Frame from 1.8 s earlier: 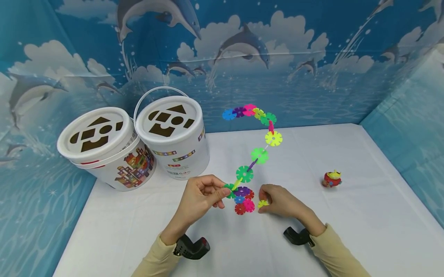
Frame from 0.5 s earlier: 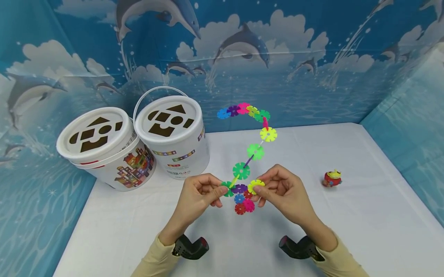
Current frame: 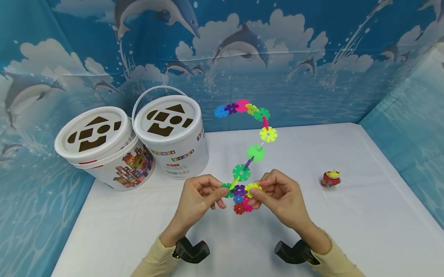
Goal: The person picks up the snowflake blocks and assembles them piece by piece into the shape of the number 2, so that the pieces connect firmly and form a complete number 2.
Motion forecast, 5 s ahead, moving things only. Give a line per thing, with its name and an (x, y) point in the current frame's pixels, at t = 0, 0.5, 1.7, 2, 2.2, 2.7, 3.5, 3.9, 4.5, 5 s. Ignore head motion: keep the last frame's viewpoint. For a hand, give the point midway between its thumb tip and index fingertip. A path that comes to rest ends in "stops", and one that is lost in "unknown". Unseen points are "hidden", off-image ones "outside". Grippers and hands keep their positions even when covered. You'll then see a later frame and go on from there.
multicolored snowflake block number 2: (256, 153) (256, 153) (252, 150) (252, 150) (252, 149) stops
yellow snowflake block: (253, 190) (252, 189) (250, 185) (250, 185) (250, 185) (249, 184) stops
red snowflake block: (239, 209) (239, 209) (239, 209) (238, 207) (237, 207) (239, 206) (262, 179) stops
right hand: (262, 191) (261, 189) (247, 206) (245, 209) (244, 208) (247, 205) (273, 177) (274, 183) stops

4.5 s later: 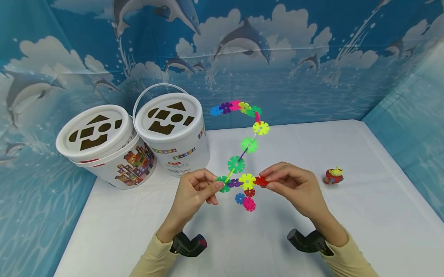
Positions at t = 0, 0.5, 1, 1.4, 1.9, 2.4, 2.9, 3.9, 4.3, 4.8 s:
multicolored snowflake block number 2: (249, 145) (251, 146) (251, 147) (253, 145) (256, 146) (259, 147) (252, 150) (245, 147) stops
yellow snowflake block: (247, 181) (248, 182) (248, 182) (251, 181) (254, 179) (256, 178) (250, 180) (239, 174) stops
red snowflake block: (262, 182) (262, 181) (261, 184) (265, 183) (266, 180) (268, 180) (261, 184) (252, 177) stops
left hand: (228, 186) (229, 187) (230, 186) (233, 186) (236, 182) (238, 184) (260, 187) (247, 181) stops
right hand: (274, 184) (274, 181) (272, 181) (274, 183) (277, 181) (280, 181) (274, 185) (256, 197) (254, 203) (258, 198)

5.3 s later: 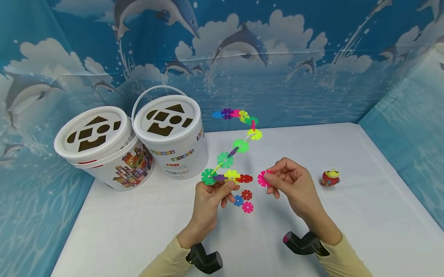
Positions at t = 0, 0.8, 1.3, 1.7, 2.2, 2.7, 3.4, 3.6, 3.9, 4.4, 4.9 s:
multicolored snowflake block number 2: (241, 146) (242, 148) (240, 147) (243, 150) (235, 155) (235, 155) (234, 154) stops
yellow snowflake block: (232, 176) (234, 178) (233, 179) (234, 176) (227, 185) (224, 184) (222, 181) stops
red snowflake block: (245, 178) (246, 181) (245, 180) (245, 179) (239, 186) (236, 185) (234, 184) stops
pink snowflake block: (265, 178) (260, 180) (257, 180) (257, 179) (250, 186) (248, 186) (246, 185) stops
pink snowflake block: (248, 207) (248, 207) (248, 207) (248, 207) (248, 207) (248, 207) (248, 207) (248, 206) (248, 205) (250, 210) (262, 189)
left hand: (242, 182) (243, 184) (243, 183) (243, 182) (253, 188) (251, 189) (249, 187) stops
right hand: (274, 175) (269, 179) (266, 179) (266, 177) (259, 183) (258, 185) (252, 207) (253, 208) (253, 208) (255, 208) (268, 182)

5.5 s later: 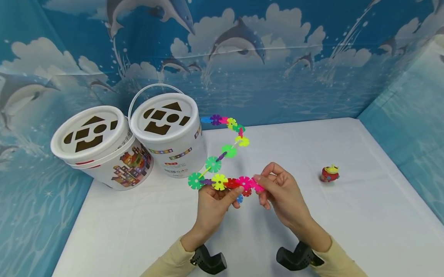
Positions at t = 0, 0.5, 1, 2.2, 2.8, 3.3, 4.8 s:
pink snowflake block: (258, 185) (259, 186) (256, 186) (250, 186) (252, 187) (249, 185) (249, 185)
blue snowflake block: (239, 199) (239, 199) (239, 199) (239, 199) (241, 198) hidden (267, 185)
right hand: (264, 177) (268, 180) (266, 180) (249, 199) (249, 201) (255, 187) (275, 186)

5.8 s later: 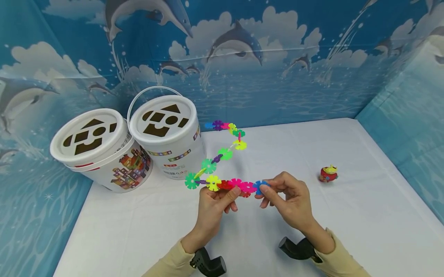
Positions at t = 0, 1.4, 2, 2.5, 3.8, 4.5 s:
dark red snowflake block: (246, 195) (246, 195) (246, 192) (254, 196) (271, 185) (270, 188)
right hand: (271, 188) (257, 182) (250, 193) (254, 201) (280, 185) (280, 189)

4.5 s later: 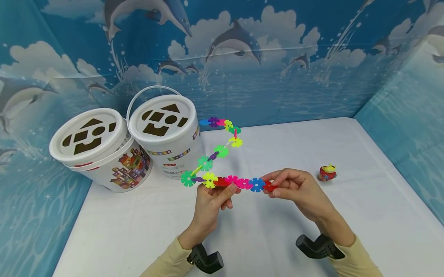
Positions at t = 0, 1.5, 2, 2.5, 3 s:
multicolored snowflake block number 2: (221, 152) (223, 153) (230, 159) (235, 176) (235, 184)
yellow snowflake block: (210, 180) (212, 182) (223, 186) (227, 196) (226, 204)
red snowflake block: (221, 182) (223, 184) (234, 188) (236, 199) (235, 205)
pink snowflake block: (232, 182) (234, 184) (245, 187) (245, 198) (243, 204)
pink snowflake block: (244, 183) (246, 185) (255, 188) (255, 200) (252, 206)
blue snowflake block: (257, 185) (259, 186) (266, 188) (264, 200) (261, 207)
dark red snowflake block: (270, 186) (271, 187) (278, 190) (274, 202) (270, 210)
left hand: (243, 183) (245, 185) (254, 190) (256, 201) (254, 208)
right hand: (279, 187) (278, 187) (284, 187) (282, 201) (276, 206)

